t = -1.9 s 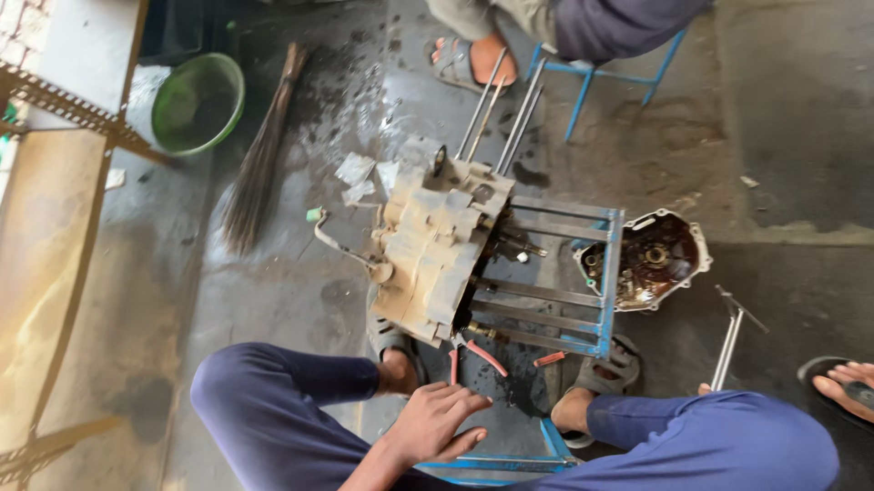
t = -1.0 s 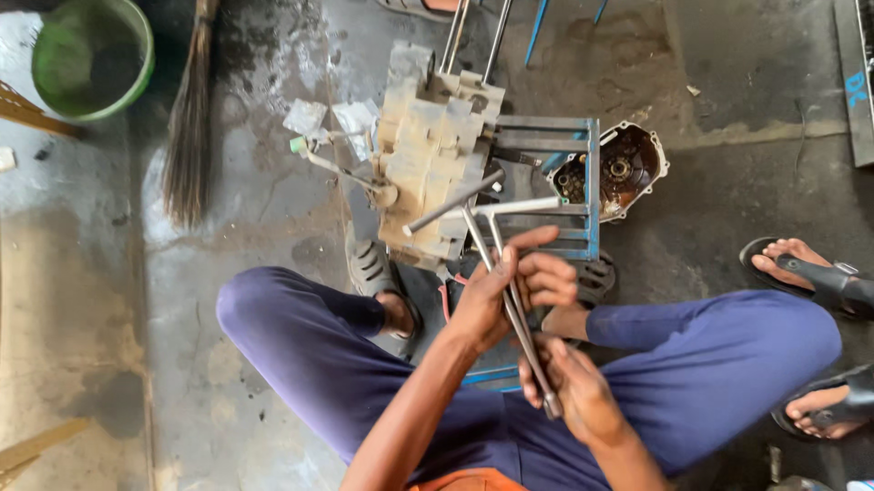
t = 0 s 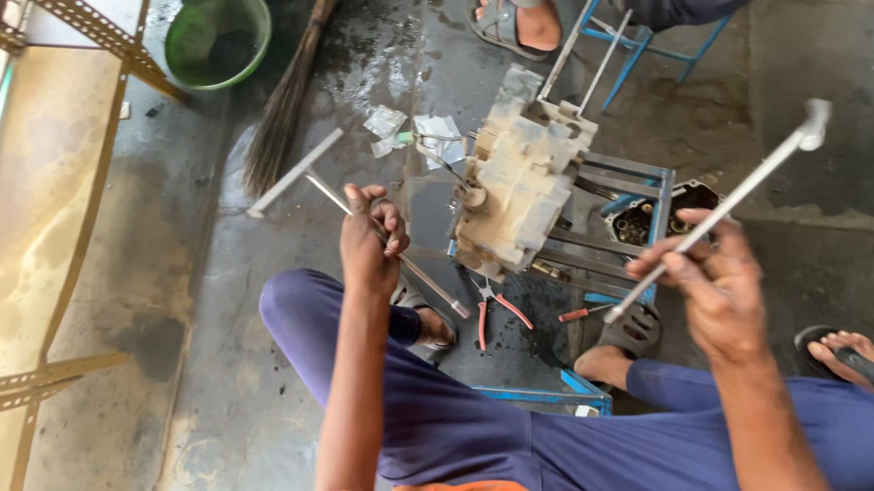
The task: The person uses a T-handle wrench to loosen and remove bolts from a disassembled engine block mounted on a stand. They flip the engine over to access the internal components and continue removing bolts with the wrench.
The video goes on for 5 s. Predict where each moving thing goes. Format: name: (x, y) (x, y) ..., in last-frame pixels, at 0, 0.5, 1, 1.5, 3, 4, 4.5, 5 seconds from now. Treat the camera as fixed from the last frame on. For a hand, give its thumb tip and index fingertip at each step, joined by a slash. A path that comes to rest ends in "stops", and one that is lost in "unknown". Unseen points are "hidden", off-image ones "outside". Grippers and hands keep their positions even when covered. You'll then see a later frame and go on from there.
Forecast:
large steel T-handle wrench: (731, 205) (687, 181) (550, 97) (517, 104) (530, 77) (485, 131) (502, 161) (515, 203)
slim steel T-handle wrench: (376, 235) (445, 298) (423, 318) stops
dusty engine block: (522, 184) (522, 184) (522, 184) (522, 184) (522, 184) (522, 184) (539, 211) (546, 227)
left hand: (344, 186)/(380, 191) (446, 266)/(430, 258) (434, 159)/(429, 146) (473, 244)/(459, 253) (484, 159)/(428, 58) (478, 101)/(557, 29) (503, 128)/(571, 48) (564, 159)/(590, 93)
right hand: (672, 259)/(683, 217) (621, 214)/(633, 202) (495, 131)/(511, 127) (483, 134)/(497, 128) (495, 135)/(504, 125) (471, 72)/(523, 50) (492, 93)/(545, 79) (516, 152)/(594, 117)

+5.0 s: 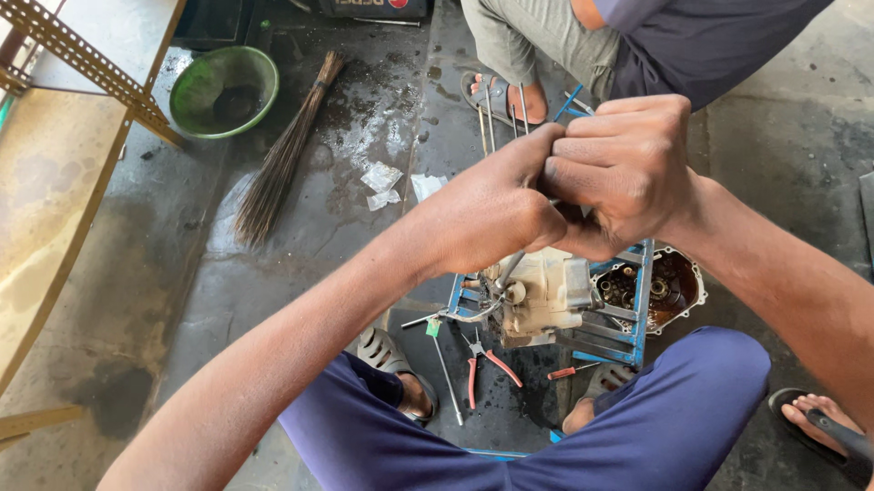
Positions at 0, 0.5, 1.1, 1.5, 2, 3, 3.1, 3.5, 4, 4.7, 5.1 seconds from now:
large steel T-handle wrench: (516, 262) (507, 256) (512, 265) (537, 295) (572, 336) (569, 335) (571, 298) (603, 305) (614, 320) (555, 290) (576, 314)
dusty engine block: (541, 284) (535, 287) (539, 294) (532, 296) (484, 249) (507, 267) stops
left hand: (560, 225)/(578, 170) (541, 222)/(606, 86) (567, 230)/(624, 128) (601, 239)/(647, 127) (632, 268)/(630, 164) (565, 318)/(606, 166) (574, 234)/(615, 142) (558, 335)/(594, 315) (572, 342)/(585, 326) (560, 357)/(586, 321) (578, 368)/(720, 261)
right hand: (517, 218)/(583, 190) (521, 233)/(546, 196) (551, 249)/(552, 195) (575, 262)/(565, 223) (619, 288)/(579, 252) (596, 312)/(563, 312) (580, 303)/(576, 311) (651, 302)/(619, 313) (689, 332)/(651, 333) (606, 338)/(590, 260) (615, 306)/(643, 288)

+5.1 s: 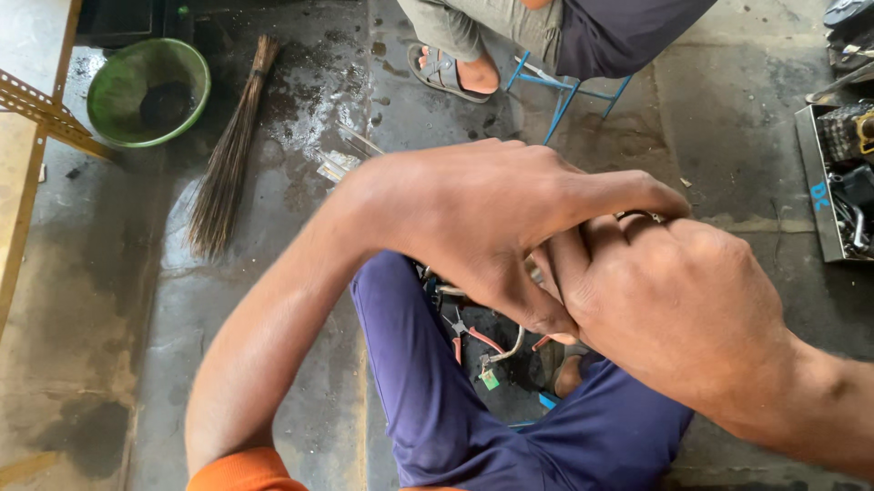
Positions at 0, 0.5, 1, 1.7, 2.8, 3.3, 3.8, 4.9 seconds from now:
large steel T-handle wrench: (539, 277) hidden hidden hidden hidden hidden hidden (617, 223)
dusty engine block: (470, 238) (470, 238) (470, 238) (468, 241) (501, 195) (508, 202) (497, 199) (516, 204)
left hand: (546, 329)/(664, 207) (525, 295)/(667, 264) (513, 278)/(607, 254) (497, 267)/(616, 256) (570, 291)/(647, 224) (620, 287)/(666, 243) (759, 313)/(800, 233) (685, 135)/(701, 126)
right hand: (575, 263)/(599, 241) (533, 272)/(581, 229) (519, 269)/(556, 213) (531, 233)/(549, 234) (559, 248)/(588, 249) (611, 250)/(644, 247) (698, 305)/(693, 258) (639, 228)/(674, 204)

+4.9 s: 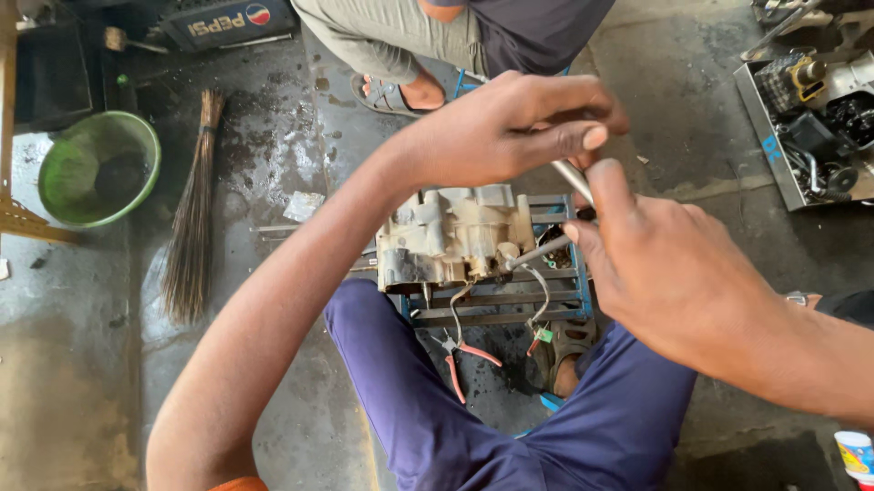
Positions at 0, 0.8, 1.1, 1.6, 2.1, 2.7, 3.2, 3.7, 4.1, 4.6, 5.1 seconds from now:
large steel T-handle wrench: (563, 240) (595, 254) (574, 256) (599, 242) (627, 216) (563, 221) (532, 213) (546, 202) (549, 195) (541, 188) (530, 188)
left hand: (602, 151)/(621, 132) (636, 288)/(703, 272) (581, 284)/(677, 293) (614, 280)/(724, 285) (588, 255)/(590, 192) (521, 264)/(538, 247) (519, 242)/(526, 208) (522, 247)/(530, 212) (530, 238)/(536, 210) (515, 242)/(526, 209) (513, 241)/(511, 221)
right hand: (586, 239)/(616, 208) (624, 281)/(641, 261) (602, 259)/(638, 260) (620, 205)/(654, 200) (663, 242)/(612, 219) (528, 239)/(553, 217) (539, 220)/(547, 189) (524, 226)/(542, 191) (527, 222)/(541, 187) (527, 224)/(542, 193) (519, 230)/(539, 198)

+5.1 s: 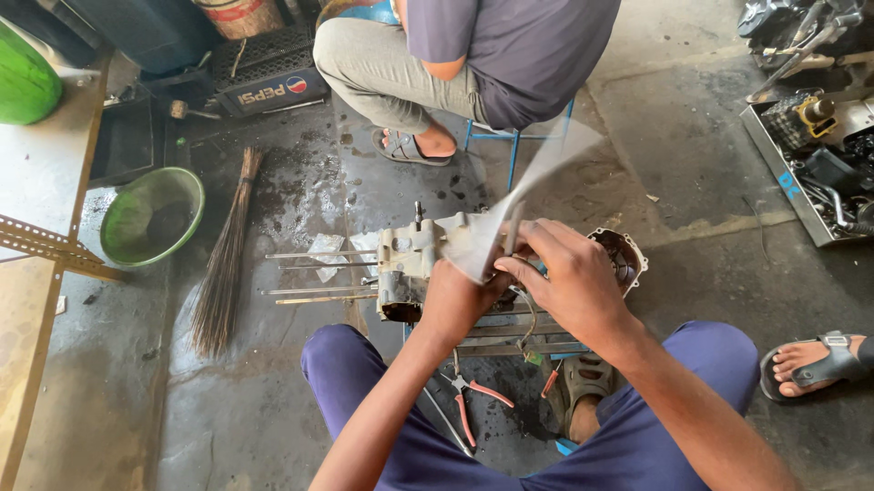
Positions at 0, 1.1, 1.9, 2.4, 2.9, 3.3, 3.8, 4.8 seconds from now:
large steel T-handle wrench: (513, 225) (681, 181) (576, 288) (578, 335) (575, 348) (561, 356) stops
left hand: (504, 276)/(501, 257) (490, 285)/(493, 270) (508, 301)/(507, 280) (498, 309)/(497, 269) (497, 309)/(496, 269) (495, 310)/(496, 267) (497, 309)/(496, 267) (485, 302)/(496, 267)
right hand: (500, 262)/(518, 233) (648, 200)/(637, 194) (571, 281)/(567, 286) (583, 346)/(569, 354) (575, 358)/(562, 365) (569, 361)/(557, 370) (569, 358)/(556, 368) (576, 357)/(564, 367)

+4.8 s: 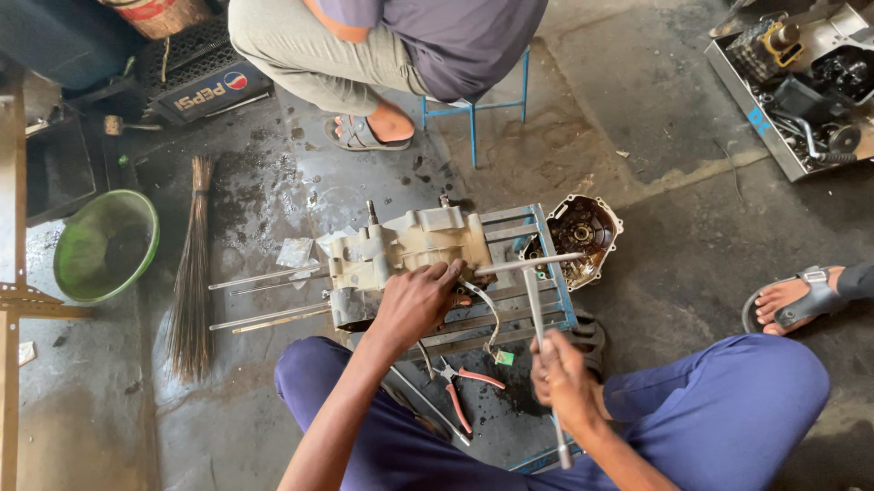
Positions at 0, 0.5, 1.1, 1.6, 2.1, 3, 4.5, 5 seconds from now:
large steel T-handle wrench: (541, 338) (554, 326) (539, 333) (536, 335) (523, 384) (510, 383) (537, 366) (537, 361)
left hand: (452, 295)/(458, 257) (457, 294)/(457, 259) (459, 295)/(457, 257) (453, 294)/(456, 258) (449, 301)/(462, 256) (450, 304)/(462, 260) (458, 301)/(471, 264) (475, 301)/(478, 269)
right hand: (554, 337)/(543, 348) (552, 335)/(543, 343) (542, 339)/(534, 349) (539, 340)/(531, 351) (525, 388)/(512, 394) (512, 386)/(497, 395) (535, 375)/(523, 373) (537, 367)/(521, 367)

